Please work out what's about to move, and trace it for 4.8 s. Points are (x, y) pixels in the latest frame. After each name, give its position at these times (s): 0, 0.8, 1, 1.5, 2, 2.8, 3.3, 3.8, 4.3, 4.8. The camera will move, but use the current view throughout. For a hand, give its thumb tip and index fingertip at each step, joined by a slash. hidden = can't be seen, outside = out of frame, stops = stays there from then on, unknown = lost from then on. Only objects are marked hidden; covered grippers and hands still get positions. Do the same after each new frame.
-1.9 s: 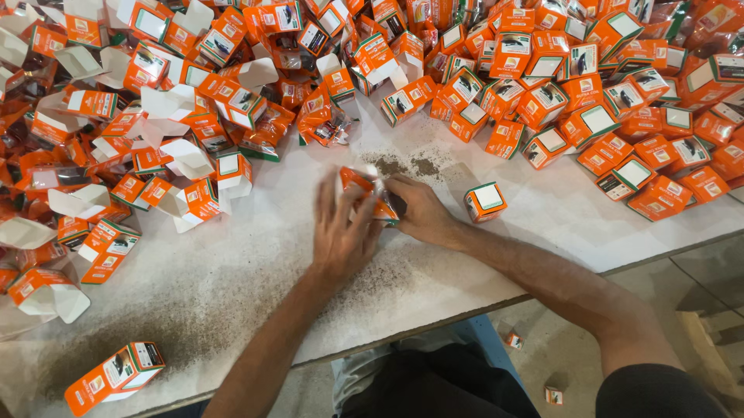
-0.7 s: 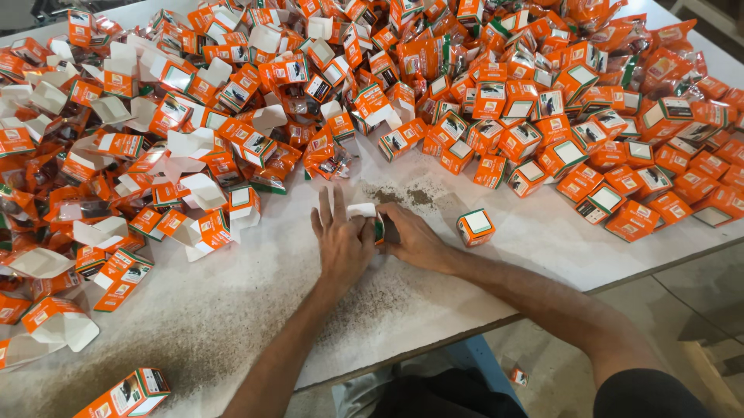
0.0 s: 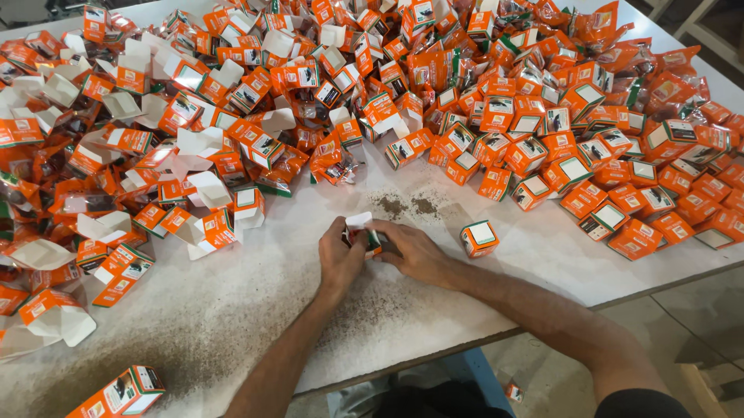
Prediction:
small orange carton: hidden hidden hidden hidden hidden hidden (377, 244) (378, 227) (372, 233) (373, 232)
orange plastic packet: (336, 161) (336, 161) (336, 161) (336, 161) (336, 161) (336, 161) (336, 161) (342, 163) (338, 206) (375, 224)
left hand: (363, 232)/(357, 231) (362, 230)/(361, 222) (357, 229)/(362, 223) (368, 248)/(371, 233) (364, 259)/(371, 246) (320, 218)/(304, 196) (361, 247)/(366, 229) (352, 187)/(343, 161) (343, 227)/(336, 207) (370, 242)/(368, 225)
right hand: (378, 259)/(371, 223) (378, 255)/(375, 230) (377, 254)/(373, 229) (379, 252)/(385, 229) (379, 253)/(381, 224) (458, 178)/(430, 153) (367, 263)/(371, 209) (379, 243)/(382, 209) (377, 260)/(376, 224) (375, 258)/(375, 226)

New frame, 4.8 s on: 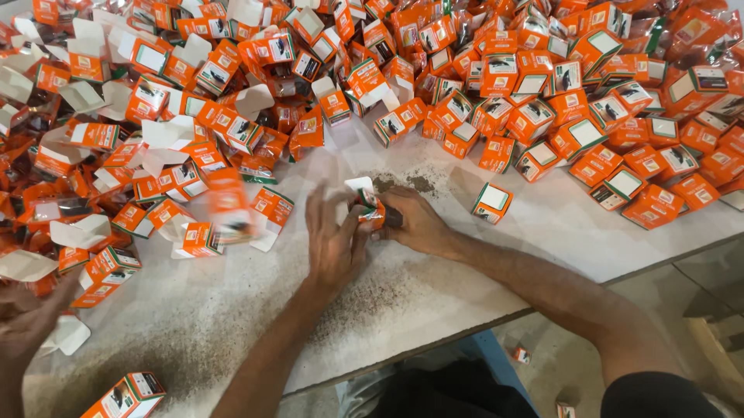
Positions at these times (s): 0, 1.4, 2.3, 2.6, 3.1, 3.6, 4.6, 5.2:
small orange carton: (370, 211) (375, 214) (372, 212) (479, 113) (542, 197) stops
small orange carton: (271, 209) (271, 209) (271, 209) (275, 204) (375, 193) (364, 210) (361, 203) (358, 208)
orange plastic packet: (307, 132) (307, 132) (307, 132) (307, 132) (307, 126) (320, 197) (368, 206) (360, 207)
left hand: (366, 224)/(362, 207) (362, 213)/(370, 194) (368, 228)/(363, 210) (299, 210)/(267, 182) (319, 154)/(318, 116) (325, 208)/(319, 191) (371, 208)/(367, 201) (362, 203)/(359, 199)
right hand: (373, 240)/(370, 206) (375, 232)/(382, 196) (382, 229)/(373, 193) (412, 173)/(459, 125) (374, 218)/(379, 180) (370, 238)/(367, 196) (372, 232)/(369, 196) (376, 231)/(372, 193)

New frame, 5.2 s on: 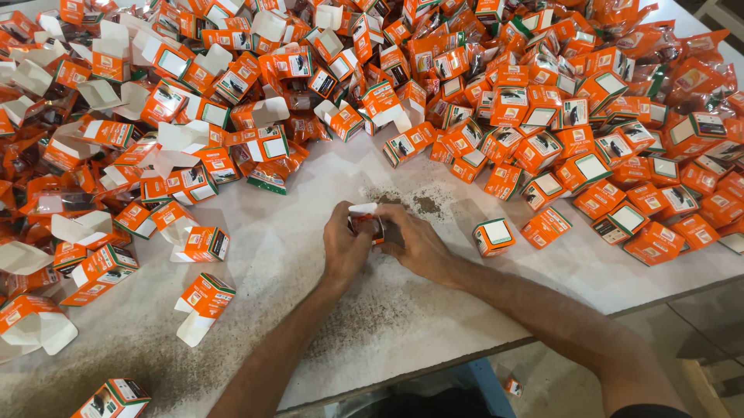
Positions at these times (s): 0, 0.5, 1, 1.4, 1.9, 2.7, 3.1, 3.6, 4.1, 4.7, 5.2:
small orange carton: (366, 225) (368, 228) (372, 234) (377, 227) (377, 230) (446, 192) stops
small orange carton: (260, 145) (260, 145) (260, 145) (260, 145) (260, 145) (359, 190) (364, 223) (368, 227) (370, 217) (356, 226) (352, 228)
orange plastic packet: (276, 170) (276, 170) (276, 170) (276, 170) (276, 170) (276, 170) (278, 159) (318, 215) (368, 222) (369, 219) (379, 229)
left hand: (366, 221)/(363, 216) (359, 220)/(358, 220) (378, 249)/(376, 224) (376, 241)/(372, 235) (365, 253)/(370, 245) (340, 194)/(345, 179) (305, 175)/(294, 152) (327, 219)/(312, 196) (373, 246)/(371, 216) (368, 211)/(368, 204) (389, 244)/(381, 221)
right hand: (378, 250)/(377, 212) (373, 250)/(370, 222) (378, 245)/(387, 215) (380, 246)/(389, 215) (377, 249)/(382, 210) (371, 245)/(387, 187) (373, 247)/(372, 208) (371, 254)/(370, 216) (378, 251)/(372, 225) (378, 249)/(381, 219) (387, 249)/(380, 215)

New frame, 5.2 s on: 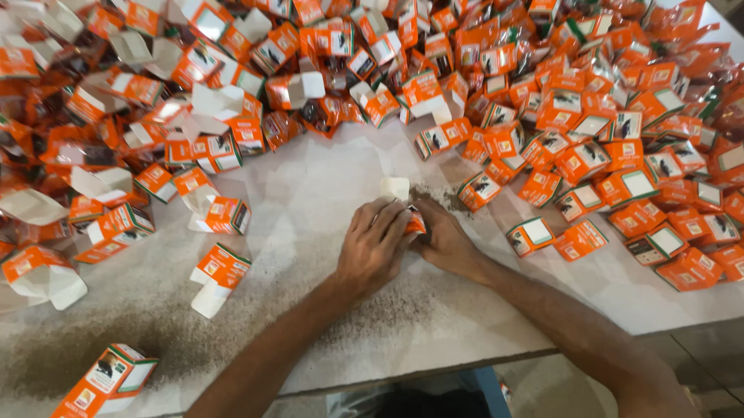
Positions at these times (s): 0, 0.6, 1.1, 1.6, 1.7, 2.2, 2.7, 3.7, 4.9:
small orange carton: (405, 216) (400, 218) (397, 217) (398, 218) (398, 217) (390, 221) (393, 225) (406, 227) (527, 214)
orange plastic packet: (413, 221) (403, 219) (397, 220) hidden hidden hidden hidden hidden hidden
left hand: (413, 237)/(409, 213) (407, 227)/(402, 206) (404, 228)/(394, 210) (395, 216)/(382, 211) (392, 216)/(382, 211) (375, 217)/(388, 214) (386, 222)/(385, 203) (390, 245)/(394, 241) (296, 108)/(297, 77)
right hand: (407, 243)/(404, 207) (406, 247)/(405, 210) (402, 245)/(404, 206) (401, 246)/(406, 198) (401, 244)/(412, 199) (411, 244)/(399, 209) (404, 245)/(402, 222) (401, 242)/(410, 211) (415, 219)/(421, 179)

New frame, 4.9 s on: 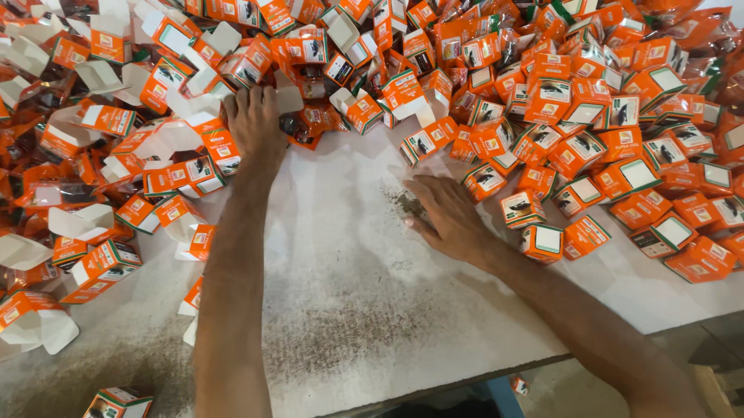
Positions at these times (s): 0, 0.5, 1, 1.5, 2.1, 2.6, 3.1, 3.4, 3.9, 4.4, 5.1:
small orange carton: (262, 104) (411, 195) (383, 217) (379, 222) (375, 224) (368, 226) (371, 231) (381, 235) (386, 233) (482, 134) hidden
orange plastic packet: (312, 123) (332, 144) (349, 178) (380, 234) (372, 226) hidden hidden hidden hidden hidden hidden
small orange carton: (429, 139) (429, 139) (429, 139) (429, 139) (429, 139) (429, 139) (429, 139) (429, 139) (429, 139) (429, 139) (420, 159)
small orange carton: (362, 111) (362, 111) (362, 111) (362, 111) (362, 111) (362, 111) (362, 111) (362, 111) (362, 111) (362, 111) (403, 143)
left hand: (275, 116)/(271, 84) (353, 158)/(374, 117) (351, 190)/(357, 160) (377, 256)/(384, 220) (373, 235)/(366, 208) (368, 224)/(370, 214) (362, 224)/(367, 219) (379, 249)/(380, 224) (376, 255)/(377, 242) (377, 247)/(373, 223) (413, 187)/(405, 150)
right hand: (407, 221)/(410, 180) (403, 215)/(411, 176) (389, 240)/(390, 198) (387, 254)/(388, 214) (381, 254)/(381, 206) (385, 253)/(375, 216) (387, 252)/(375, 224) (388, 248)/(394, 221) (386, 250)/(387, 219) (465, 158)/(494, 129) (416, 218)/(422, 168)

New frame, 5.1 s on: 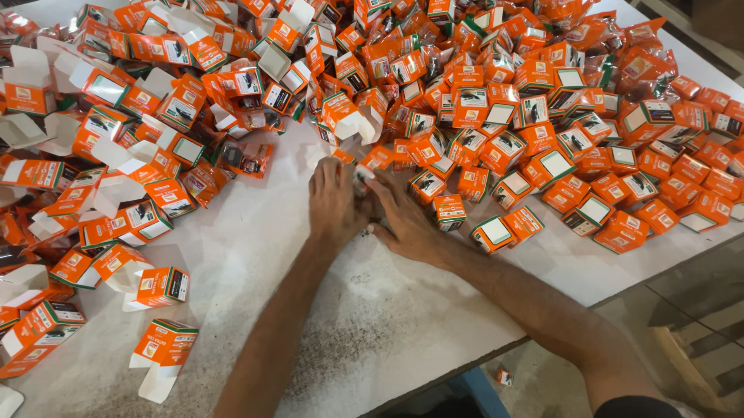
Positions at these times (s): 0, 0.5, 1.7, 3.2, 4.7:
small orange carton: (367, 172) (344, 212) (340, 246) (336, 238) (342, 240)
small orange carton: (341, 159) (301, 207) stops
orange plastic packet: (246, 158) (246, 158) (302, 249) (337, 241) hidden
left hand: (365, 199)/(352, 165) (354, 234)/(322, 217) (315, 257)/(297, 242) (337, 239)/(329, 230) (340, 253)/(335, 245)
right hand: (372, 228)/(369, 180) (357, 243)/(358, 198) (351, 274)/(343, 234) (350, 265)/(339, 221) (353, 258)/(363, 230)

